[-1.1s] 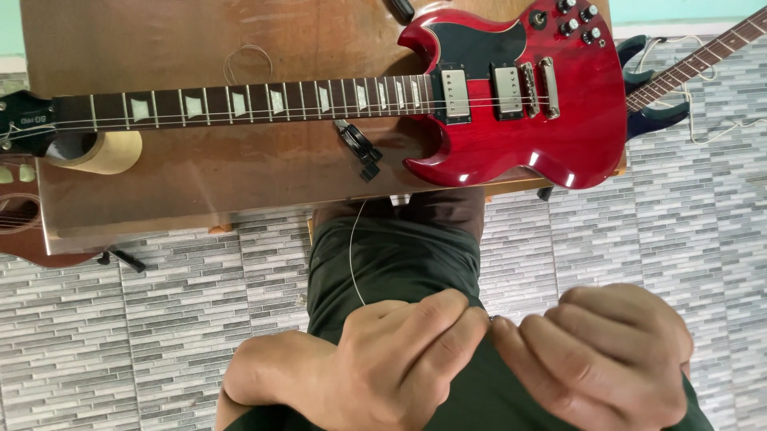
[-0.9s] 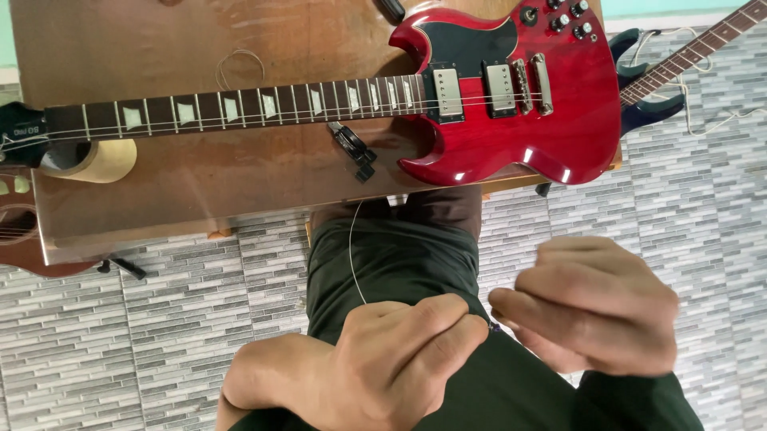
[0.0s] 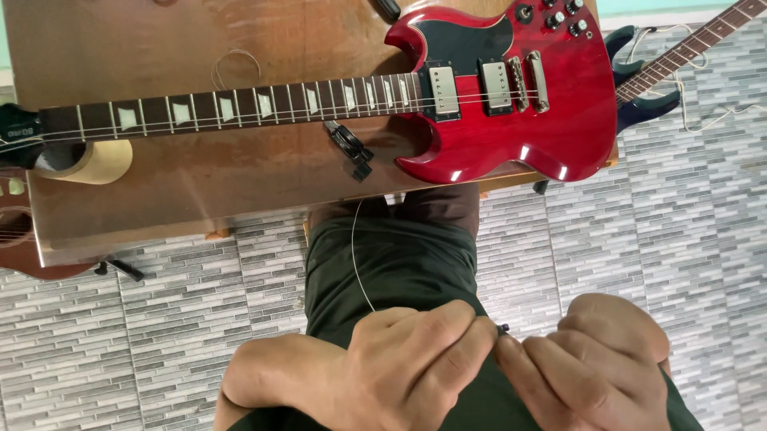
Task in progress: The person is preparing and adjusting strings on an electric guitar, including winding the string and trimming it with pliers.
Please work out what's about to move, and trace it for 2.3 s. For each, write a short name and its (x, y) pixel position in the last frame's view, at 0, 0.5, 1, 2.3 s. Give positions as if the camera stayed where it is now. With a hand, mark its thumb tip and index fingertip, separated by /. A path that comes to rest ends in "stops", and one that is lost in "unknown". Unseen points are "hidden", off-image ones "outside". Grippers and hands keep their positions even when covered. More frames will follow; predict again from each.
guitar string with purple ball end: (370, 306) (377, 304) (377, 296) (389, 300)
left hand: (453, 322)/(483, 325) (462, 324)/(486, 333) (467, 324)/(476, 314) (482, 332)/(485, 331)
right hand: (511, 310)/(514, 341) (532, 331)/(514, 305) (484, 332)/(471, 317) (505, 329)/(484, 312)

